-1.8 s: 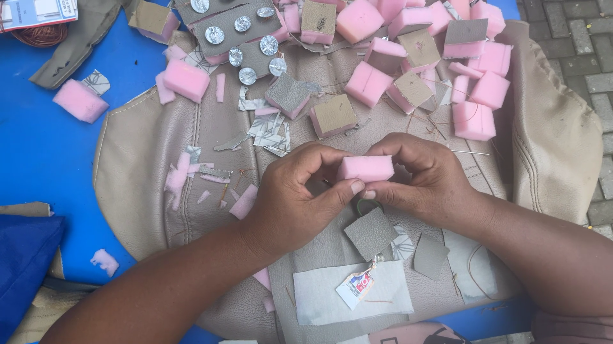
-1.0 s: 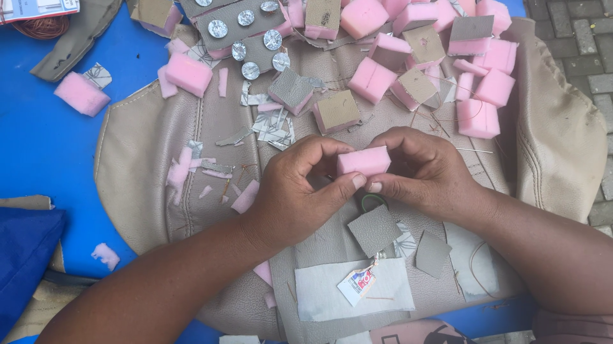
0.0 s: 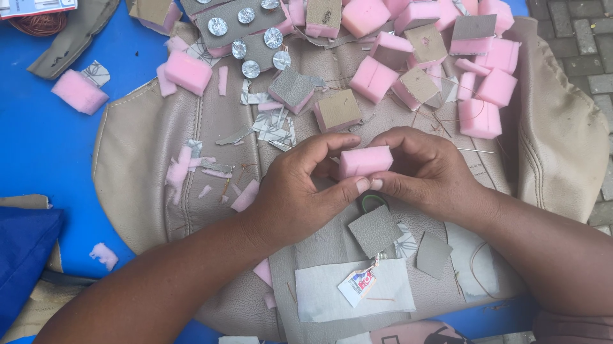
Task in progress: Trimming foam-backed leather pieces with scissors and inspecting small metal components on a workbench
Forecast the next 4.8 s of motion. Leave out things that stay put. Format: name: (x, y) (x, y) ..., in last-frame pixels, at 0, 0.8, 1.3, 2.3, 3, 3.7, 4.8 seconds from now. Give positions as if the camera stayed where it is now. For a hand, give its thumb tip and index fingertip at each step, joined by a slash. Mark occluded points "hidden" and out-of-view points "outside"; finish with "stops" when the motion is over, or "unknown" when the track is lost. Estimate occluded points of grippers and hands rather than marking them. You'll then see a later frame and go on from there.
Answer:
pink foam block with leather backing: (366, 161) (365, 161) (365, 161) (367, 163) (363, 166) (339, 147) (316, 129)
black and green scissors: (370, 200) (370, 200) (370, 200) (370, 200) (370, 200) (370, 200) (362, 155)
left hand: (368, 184)/(358, 141) (362, 180)/(359, 153) (360, 180)/(358, 152) (362, 180)/(357, 156) (355, 174)/(356, 149) (342, 158)/(336, 138) (329, 148)/(317, 111)
right hand: (376, 182)/(371, 156) (372, 184)/(367, 158) (373, 183)/(368, 157) (375, 183)/(371, 152) (377, 178)/(369, 152) (374, 164)/(377, 134) (394, 175)/(393, 149)

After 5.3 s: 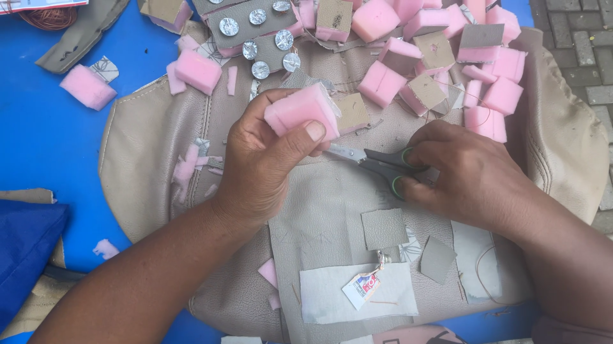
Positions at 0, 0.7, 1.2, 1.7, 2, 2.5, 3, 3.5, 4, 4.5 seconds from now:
pink foam block with leather backing: (302, 114) (303, 116) (316, 130) (314, 131) (315, 133) (321, 138) (319, 139) (319, 137) (318, 138) (322, 148)
left hand: (317, 127)/(304, 102) (313, 131)/(305, 100) (329, 146)/(321, 122) (328, 146)/(318, 124) (327, 145)/(319, 123) (334, 153)/(323, 129) (334, 154)/(325, 129) (334, 147)/(329, 128) (332, 150)/(329, 132) (338, 156)/(332, 147)
right hand: (406, 184)/(414, 169) (378, 228)/(393, 192) (378, 226)/(396, 194) (375, 229)/(398, 196) (373, 227)/(402, 198) (375, 233)/(400, 198) (372, 227)/(403, 201) (373, 226)/(397, 197) (376, 238)/(395, 197) (376, 238)/(399, 198)

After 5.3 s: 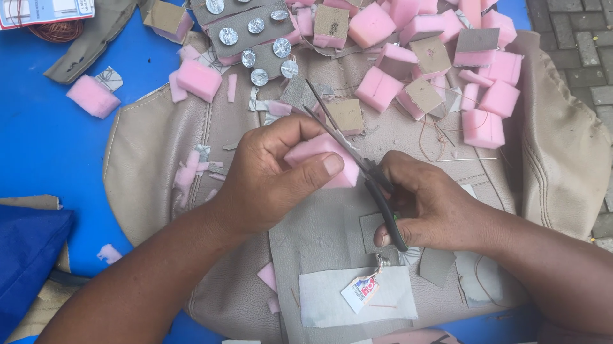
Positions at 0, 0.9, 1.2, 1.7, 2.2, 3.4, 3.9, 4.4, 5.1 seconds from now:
pink foam block with leather backing: (322, 157) (317, 162) (319, 162) (323, 162) (336, 148) (360, 188) (311, 131) stops
black and green scissors: (360, 162) (346, 164) (348, 163) (372, 150) (383, 148) (373, 161) (372, 159) (358, 157) (357, 158)
left hand: (335, 161)/(333, 154) (333, 163)/(318, 166) (336, 160)/(329, 162) (338, 161)/(335, 157) (337, 165)/(345, 141) (370, 207)/(379, 168) (326, 146)/(307, 107) (334, 151)/(313, 113) (330, 146)/(308, 108)
right hand: (374, 238)/(395, 199) (368, 239)/(398, 206) (372, 238)/(399, 207) (388, 215)/(396, 203) (390, 217)/(387, 200) (377, 208)/(384, 196) (371, 223)/(388, 188) (369, 223)/(391, 191) (369, 224)/(392, 192)

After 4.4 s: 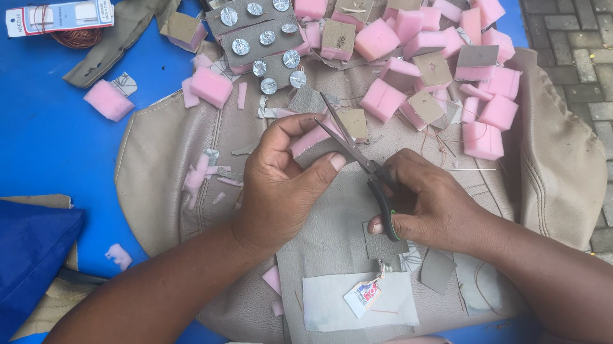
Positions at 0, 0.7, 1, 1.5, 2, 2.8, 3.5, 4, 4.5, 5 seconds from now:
pink foam block with leather backing: (320, 143) (317, 142) (318, 139) (309, 139) (321, 139) (327, 159) (331, 155) (343, 143) (346, 152) (351, 155)
black and green scissors: (364, 163) (363, 164) (383, 150) (368, 136) (370, 138) (385, 182) (395, 194) stops
grey leather square: (384, 243) (384, 243) (384, 243) (384, 243) (384, 243) (384, 243) (396, 193) (372, 164) (374, 167) (374, 170)
left hand: (339, 159)/(319, 122) (334, 154)/(315, 117) (330, 151)/(314, 118) (320, 149)/(311, 116) (326, 146)/(326, 121) (328, 169)/(328, 147) (324, 156)/(331, 127) (333, 159)/(334, 127) (325, 162)/(349, 143) (342, 176)/(348, 134)
right hand: (370, 229)/(392, 199) (370, 231)/(393, 200) (377, 207)/(396, 197) (385, 194)/(413, 176) (397, 167)/(415, 148) (410, 193)/(412, 176) (409, 209)/(400, 199) (383, 162)/(379, 161) (383, 168)/(387, 166) (384, 166)/(383, 158)

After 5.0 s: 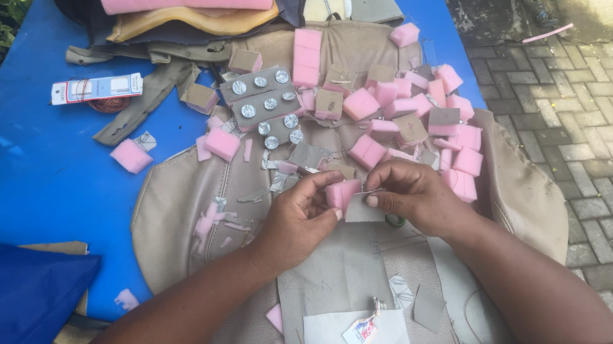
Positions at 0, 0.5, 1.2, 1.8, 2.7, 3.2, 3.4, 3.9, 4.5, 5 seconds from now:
pink foam block with leather backing: (342, 195) (345, 198) (345, 200) (344, 195) (340, 206) (350, 199) (348, 199) (351, 191) (335, 200) (347, 214)
grey leather square: (363, 207) (362, 207) (353, 208) (350, 207) (341, 206) (353, 188) (352, 207) (357, 198) (343, 193) hidden
left hand: (335, 213)/(338, 177) (339, 213)/(346, 184) (335, 213)/(339, 193) (337, 209)/(337, 185) (326, 195)/(333, 180) (348, 218)/(342, 178) (340, 205)/(339, 188) (333, 197)/(332, 180) (336, 207)/(338, 187) (356, 237)/(352, 196)
right hand: (370, 204)/(369, 197) (364, 201)/(363, 194) (354, 203)/(355, 186) (361, 201)/(365, 179) (351, 235)/(350, 202) (362, 205)/(353, 184) (351, 218)/(345, 178) (354, 207)/(354, 179) (364, 206)/(362, 203) (372, 333)/(366, 303)

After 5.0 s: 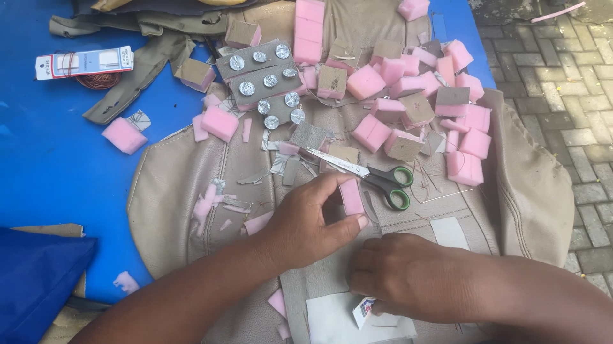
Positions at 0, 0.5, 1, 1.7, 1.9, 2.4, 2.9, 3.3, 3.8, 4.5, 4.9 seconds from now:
pink foam block with leather backing: (351, 197) (339, 182) (353, 203) (340, 205) (329, 205) (326, 214) (322, 209) (319, 211) (325, 188) (319, 204) (327, 194)
small crumpled glue tube: (363, 310) (398, 189) (391, 166) (386, 156) (379, 165) (364, 182) (355, 193) (353, 189) (365, 180) (348, 177) (367, 202)
left hand: (360, 220)/(356, 179) (335, 192)/(344, 165) (348, 219)/(361, 183) (334, 207)/(353, 176) (329, 200)/(350, 192) (341, 192)/(346, 186) (339, 204)/(343, 201) (326, 185)/(329, 182) (347, 197)/(337, 140) (337, 171)/(338, 169) (352, 200)/(350, 180)
right hand: (374, 316)/(368, 286) (394, 205)/(397, 180) (387, 180)/(406, 160) (404, 149)/(387, 146) (407, 154)/(382, 155) (384, 175)/(367, 179) (369, 184)/(359, 188) (368, 198)/(351, 185) (376, 184)/(373, 182) (355, 188)/(356, 176) (369, 192)/(365, 199)

